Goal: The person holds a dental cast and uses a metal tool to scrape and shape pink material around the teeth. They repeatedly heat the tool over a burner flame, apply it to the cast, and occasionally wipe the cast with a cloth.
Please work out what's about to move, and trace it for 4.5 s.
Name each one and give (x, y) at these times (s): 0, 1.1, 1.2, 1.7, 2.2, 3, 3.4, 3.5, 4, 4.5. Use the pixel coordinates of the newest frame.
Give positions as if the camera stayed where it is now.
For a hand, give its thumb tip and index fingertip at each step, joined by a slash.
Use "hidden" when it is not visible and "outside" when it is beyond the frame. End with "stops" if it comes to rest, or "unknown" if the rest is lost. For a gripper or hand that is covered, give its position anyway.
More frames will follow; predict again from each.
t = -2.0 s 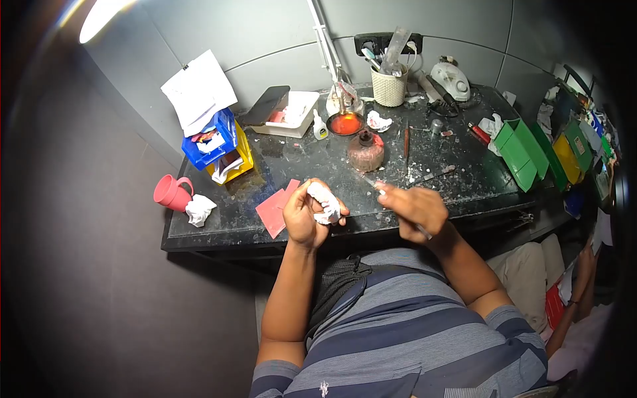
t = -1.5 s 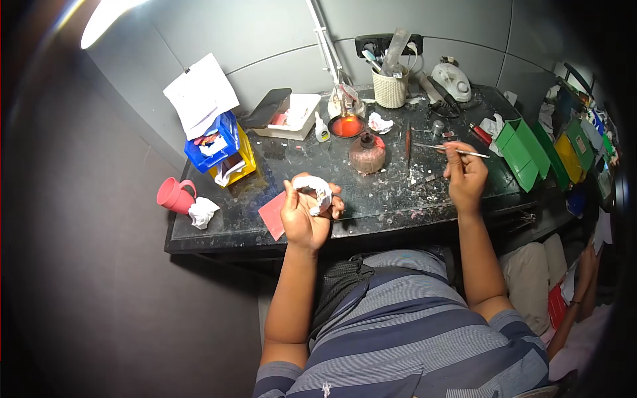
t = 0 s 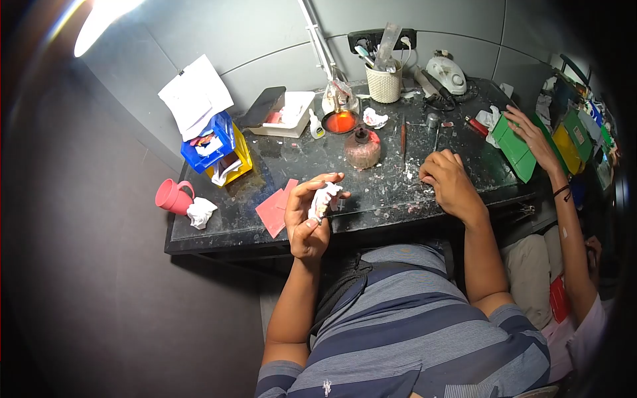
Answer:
white dental cast with pink wax: (322, 202) (327, 207) (334, 212) (355, 227) (360, 233) stops
flat-handled metal scalpel: hidden (458, 189) (432, 199) (423, 227) (429, 238) (428, 240) (426, 243) (425, 245) (422, 256) (422, 251)
left hand: (316, 221)/(321, 181) (299, 203)/(328, 183) (306, 208)/(335, 189) (349, 225)/(362, 203) (332, 259)/(362, 206) (350, 264)/(362, 206) (348, 259)/(361, 206) (342, 257)/(361, 207) (328, 251)/(359, 209) (332, 234)/(365, 207)
right hand: (428, 176)/(426, 176) (435, 178)/(421, 179) (414, 195)/(399, 193) (400, 230)/(394, 216) (387, 244)/(387, 231) (387, 246)/(386, 233) (385, 248)/(384, 234) (384, 247)/(383, 235) (382, 252)/(383, 236) (385, 243)/(384, 231)

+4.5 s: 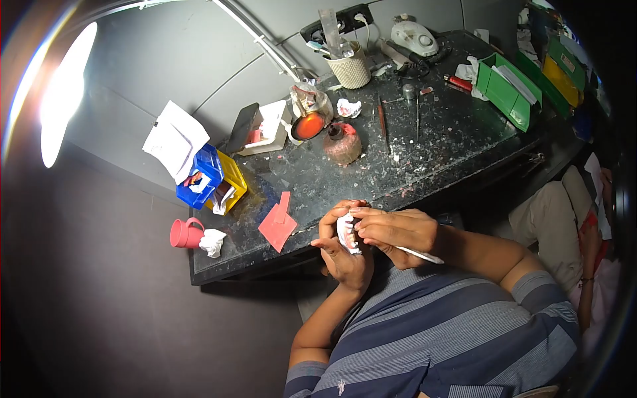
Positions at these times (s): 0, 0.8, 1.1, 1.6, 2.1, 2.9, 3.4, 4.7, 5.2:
white dental cast with pink wax: (347, 233) (347, 233) (348, 233) (348, 232) (348, 233) (349, 234) (348, 236) (349, 246) (349, 246)
flat-handled metal scalpel: (401, 248) (400, 243) (400, 245) (402, 239) (401, 239) (402, 242) (402, 245) (403, 226) (404, 217)
left hand: (314, 245)/(347, 208) (344, 248)/(342, 208) (321, 240)/(348, 207) (327, 240)/(350, 204) (323, 241)/(347, 206) (328, 256)/(347, 210) (336, 243)/(347, 206) (296, 228)/(345, 233) (295, 229)/(346, 234)

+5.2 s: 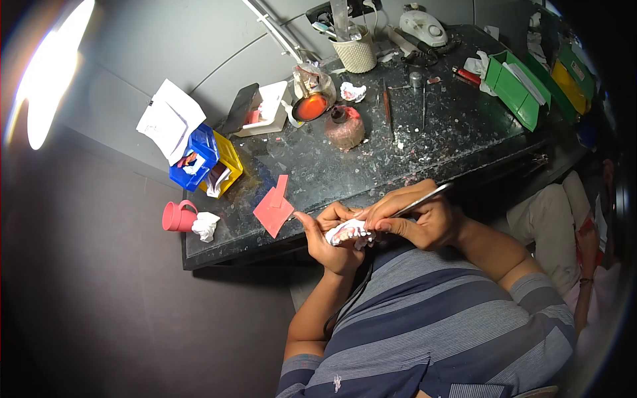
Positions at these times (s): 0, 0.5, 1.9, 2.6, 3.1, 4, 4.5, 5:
white dental cast with pink wax: (349, 234) (347, 222) (345, 228) (347, 225) (348, 225) (356, 219) (353, 215) (352, 216)
flat-handled metal scalpel: (410, 207) (436, 164) (408, 233) (410, 226) (410, 221) (428, 193) (411, 220) (409, 218)
left hand: (293, 214)/(346, 221) (303, 223)/(350, 197) (319, 234)/(348, 204) (324, 226)/(350, 200) (327, 223)/(349, 203) (390, 225)/(340, 203) (373, 211)/(343, 202) (375, 214)/(341, 203)
right hand: (381, 226)/(376, 222) (423, 179)/(409, 188) (376, 236)/(371, 226) (379, 228)/(374, 218) (377, 226)/(373, 217) (399, 194)/(384, 183) (380, 220)/(373, 209) (379, 223)/(374, 213)

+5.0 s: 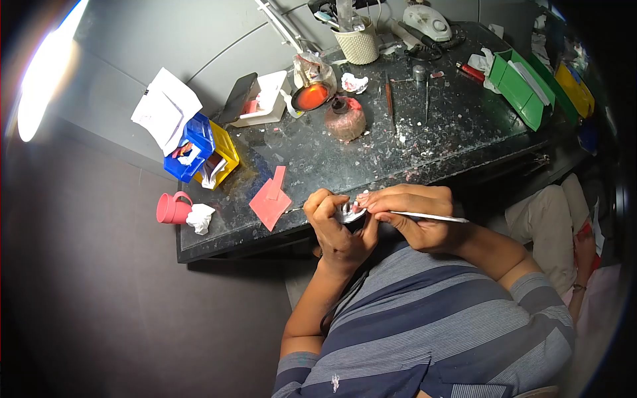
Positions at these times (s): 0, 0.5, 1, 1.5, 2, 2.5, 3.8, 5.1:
white dental cast with pink wax: (352, 210) (354, 208) (355, 208) (351, 209) (351, 209) (344, 208) (347, 238) (345, 235)
flat-handled metal scalpel: (413, 214) (414, 211) (415, 210) (413, 214) (411, 213) (457, 144) (418, 271) (420, 258)
left hand: (376, 208)/(342, 197) (373, 206)/(343, 196) (372, 206)/(345, 195) (378, 211)/(346, 195) (376, 210)/(345, 195) (375, 208)/(332, 192) (383, 242)/(325, 239) (398, 260)/(325, 229)
right hand: (382, 218)/(376, 208) (382, 216)/(376, 206) (382, 216)/(376, 207) (380, 213)/(373, 206) (378, 215)/(372, 207) (430, 155)/(424, 151) (372, 264)/(367, 244) (379, 259)/(375, 238)

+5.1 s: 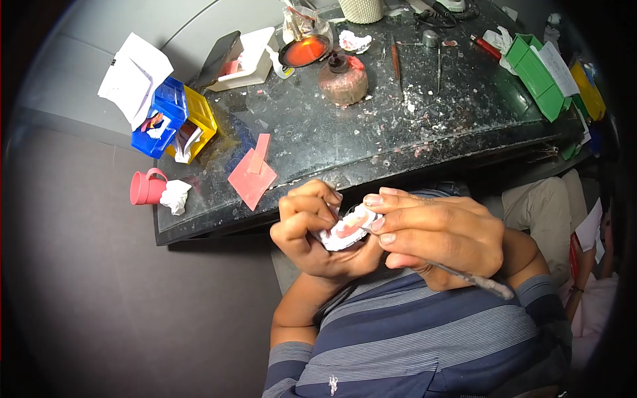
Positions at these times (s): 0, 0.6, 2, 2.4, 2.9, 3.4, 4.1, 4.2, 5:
white dental cast with pink wax: (348, 229) (352, 255) (351, 264) (351, 264) (351, 251) (348, 234) (340, 220) (346, 226) (347, 243)
flat-handled metal scalpel: (447, 269) (448, 241) (450, 258) (449, 256) (455, 223) (443, 260) (452, 226) (445, 264) (440, 286)
left hand: (412, 261)/(322, 220) (393, 269)/(334, 211) (371, 299)/(362, 172) (371, 299)/(364, 173) (387, 276)/(359, 182) (389, 227)/(320, 215) (375, 208)/(307, 207) (378, 223)/(314, 221) (375, 253)/(324, 239)
right hand: (395, 265)/(392, 240) (394, 261)/(391, 243) (389, 279)/(388, 265) (392, 283)/(388, 268) (404, 249)/(403, 235) (396, 259)/(395, 239) (409, 240)/(407, 216) (394, 263)/(392, 239) (383, 271)/(379, 250)

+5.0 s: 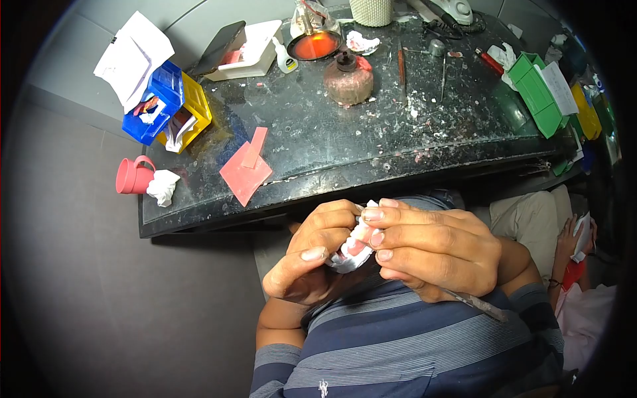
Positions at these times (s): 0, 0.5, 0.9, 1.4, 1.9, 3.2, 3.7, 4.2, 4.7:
flat-handled metal scalpel: (448, 291) (447, 289) (445, 290) (456, 281) (500, 248) (452, 291) stops
left hand: (379, 256)/(334, 239) (387, 249)/(318, 240) (387, 252)/(312, 239) (388, 241)/(324, 233) (396, 245)/(314, 232) (382, 243)/(325, 248) stops
right hand: (390, 275)/(388, 253) (389, 264)/(390, 251) (389, 262)/(389, 245) (399, 254)/(397, 237) (453, 256)/(444, 211) (392, 273)/(390, 251) (392, 269)/(390, 249) stops

